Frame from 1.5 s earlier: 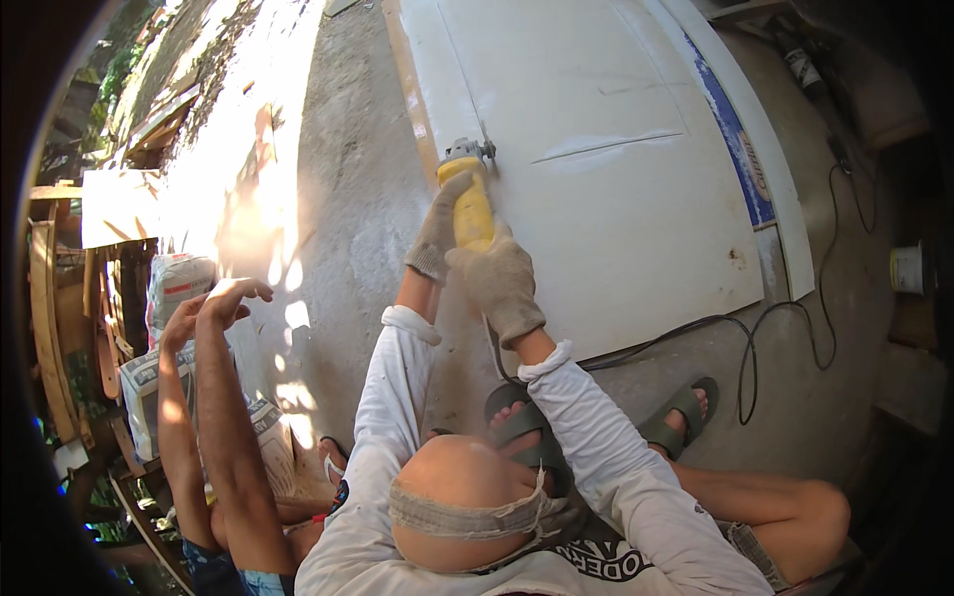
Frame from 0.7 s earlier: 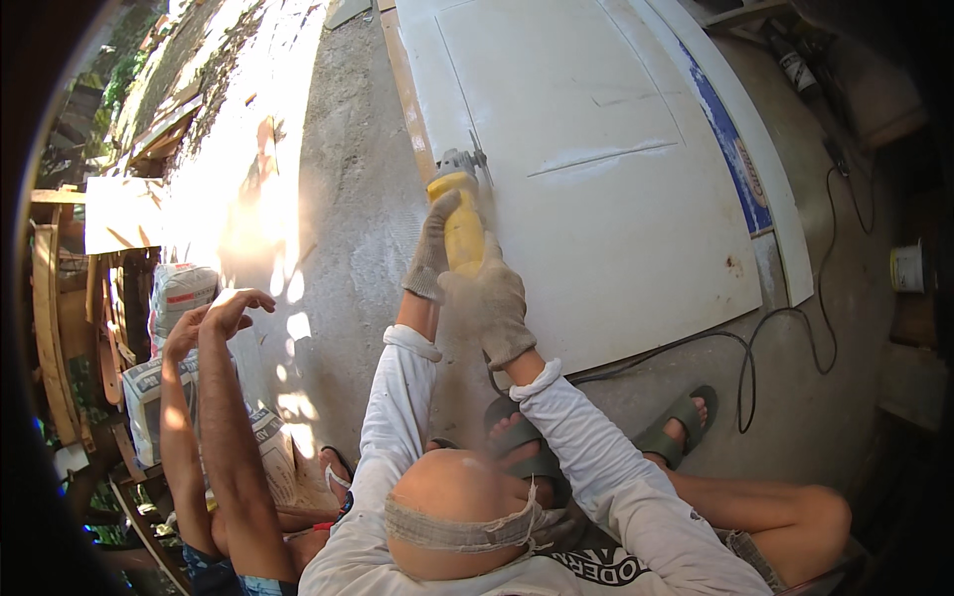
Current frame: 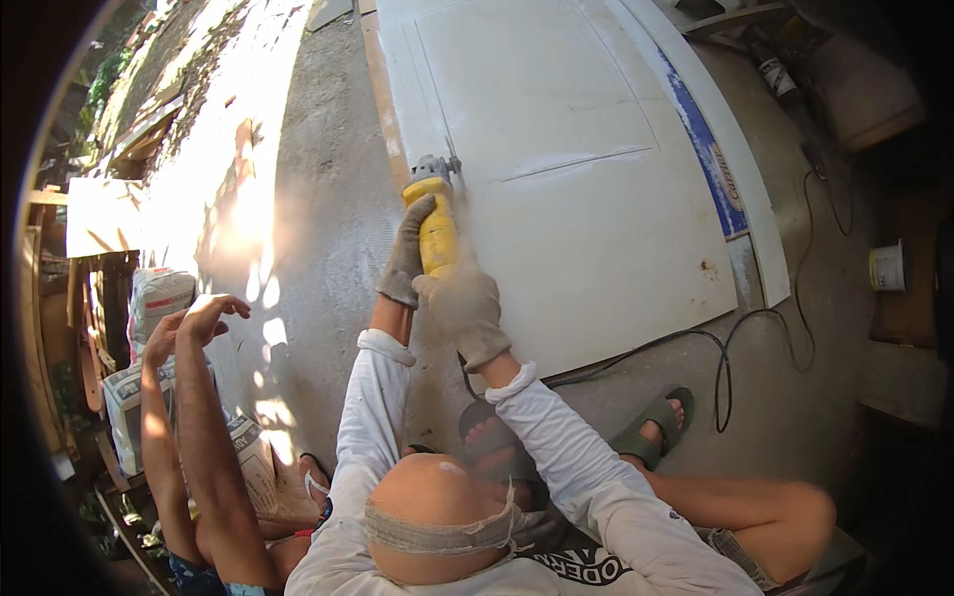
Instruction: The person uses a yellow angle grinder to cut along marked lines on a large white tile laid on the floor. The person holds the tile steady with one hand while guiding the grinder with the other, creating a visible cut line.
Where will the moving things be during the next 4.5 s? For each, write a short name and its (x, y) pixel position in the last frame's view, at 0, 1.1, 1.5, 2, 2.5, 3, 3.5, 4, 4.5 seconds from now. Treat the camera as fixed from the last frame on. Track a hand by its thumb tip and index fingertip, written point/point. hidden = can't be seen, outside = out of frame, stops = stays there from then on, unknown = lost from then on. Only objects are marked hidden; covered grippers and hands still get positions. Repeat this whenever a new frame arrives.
yellow angle grinder: (435, 219) (440, 218) (439, 220) (440, 220) (434, 224) (469, 242) (672, 330) (892, 396) (938, 300)
black power cord: (723, 346) (723, 346) (723, 346) (723, 346) (723, 346) (723, 346) (769, 409) (887, 453) hidden
right hand: (421, 283)/(463, 242) (422, 275)/(464, 242) (420, 275)/(462, 244) (421, 275)/(461, 247) (424, 292)/(466, 240) (495, 332)/(518, 253) (816, 492)/(817, 427) unknown

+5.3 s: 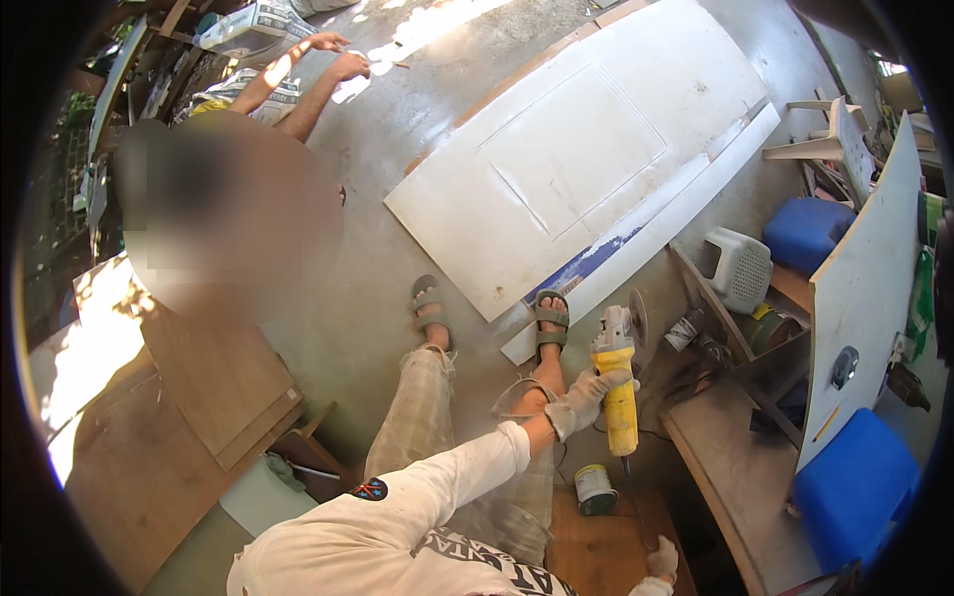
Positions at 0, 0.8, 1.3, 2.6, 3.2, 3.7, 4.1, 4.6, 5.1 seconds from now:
yellow angle grinder: (617, 381) (552, 281) (564, 277) (527, 287) (528, 289) (536, 288) (536, 290) (524, 291) (545, 270)
long narrow white strip: (678, 216) (678, 216) (678, 216) (654, 222) (633, 226) (648, 209) (627, 211) (624, 216) (630, 239)
black power cord: (632, 499) (599, 419) (568, 349) (568, 349) (568, 349) (568, 349) (568, 349) (568, 349) hidden
left hand: (625, 370)/(628, 365) (552, 275)/(559, 275) (568, 274)/(570, 272) (524, 278)/(534, 270) (525, 279)/(533, 272) (533, 277)/(540, 272) (533, 278)/(538, 272) (521, 279)/(524, 276) (543, 263)/(548, 259)
right hand: (659, 549)/(662, 537) (560, 319)/(574, 286) (567, 312)/(582, 285) (585, 294)/(594, 294) (639, 249)/(646, 245) (635, 246)/(643, 245) (633, 231)/(633, 230) (648, 205)/(658, 210) (558, 311)/(571, 273)

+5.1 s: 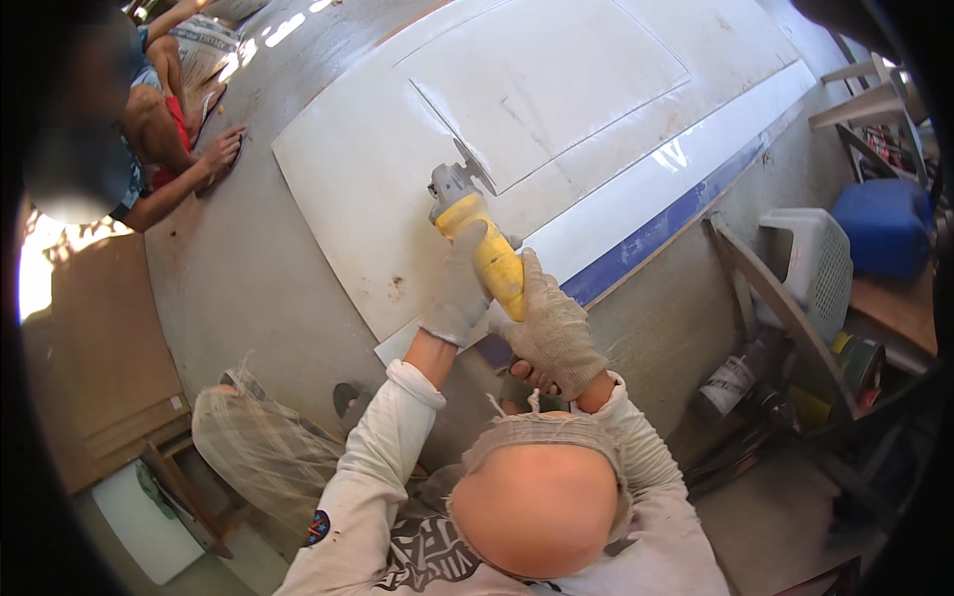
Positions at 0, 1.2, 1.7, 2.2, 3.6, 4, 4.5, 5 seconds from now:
left hand: (474, 224)/(492, 227) (465, 209)/(483, 211) (464, 207)/(482, 211) (463, 205)/(484, 212) (464, 202)/(486, 210) (466, 202)/(486, 211) (467, 202)/(485, 211) (456, 205)/(474, 208)
right hand: (500, 326)/(534, 253) (512, 298)/(532, 238) (507, 297)/(526, 239) (506, 293)/(525, 239) (503, 291)/(529, 240) (505, 291)/(530, 239) (506, 291)/(531, 240) (499, 296)/(522, 238)

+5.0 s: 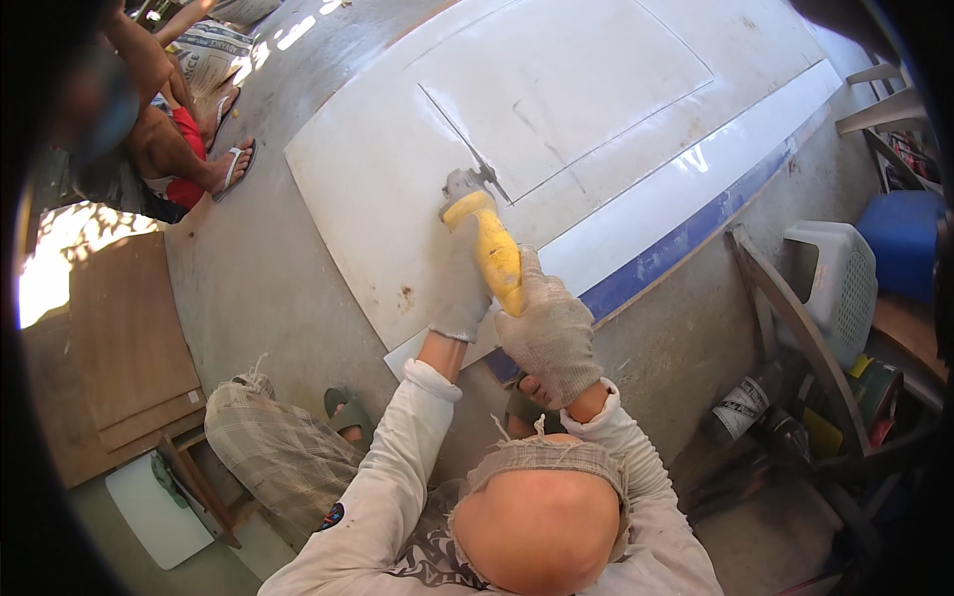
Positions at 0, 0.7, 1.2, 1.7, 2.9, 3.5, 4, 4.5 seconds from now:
yellow angle grinder: (489, 243) (470, 238) (490, 199) (484, 144) (159, 100) hidden hidden hidden
black power cord: hidden hidden (553, 356) (553, 356) (570, 494) (346, 592) (286, 130) (474, 49)
left hand: (463, 217)/(485, 217) (447, 211)/(475, 213) (485, 180)/(503, 190) (473, 116)/(495, 129) (147, 46)/(231, 59) unknown
right hand: (505, 313)/(532, 252) (504, 318)/(526, 236) (514, 284)/(544, 205) (504, 231)/(535, 155) (580, 506)/(600, 477) unknown

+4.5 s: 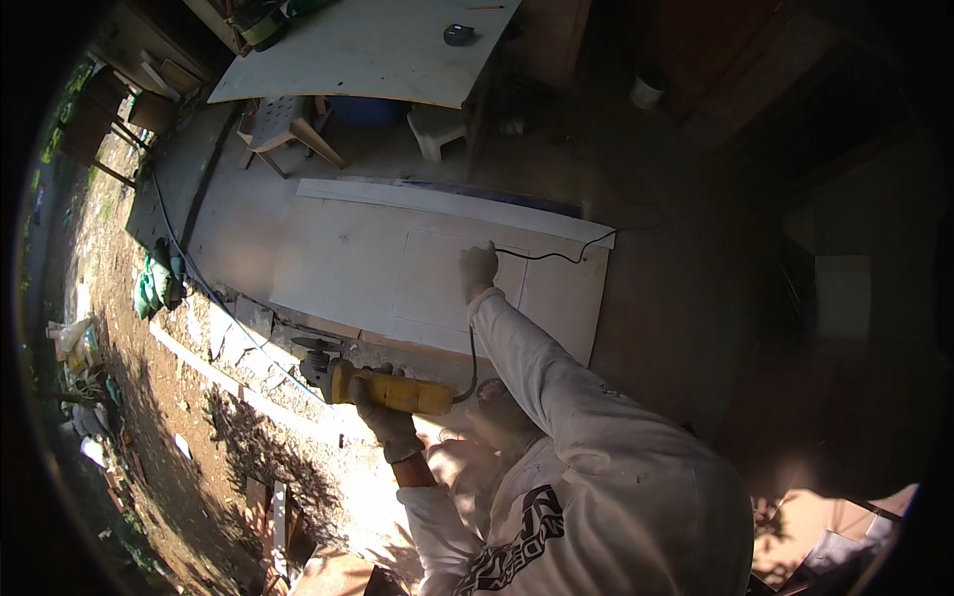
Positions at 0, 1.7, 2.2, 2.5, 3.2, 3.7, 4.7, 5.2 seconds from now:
yellow angle grinder: (380, 389) (509, 368) (497, 336) stops
black power cord: (522, 255) (575, 404) stops
left hand: (352, 384)/(364, 369) (516, 368)/(516, 372) (504, 330)/(506, 336) (504, 327)/(506, 331) (500, 324)/(505, 330) stops
right hand: (466, 258)/(469, 249) (489, 394)/(515, 376) (481, 362)/(510, 348) stops

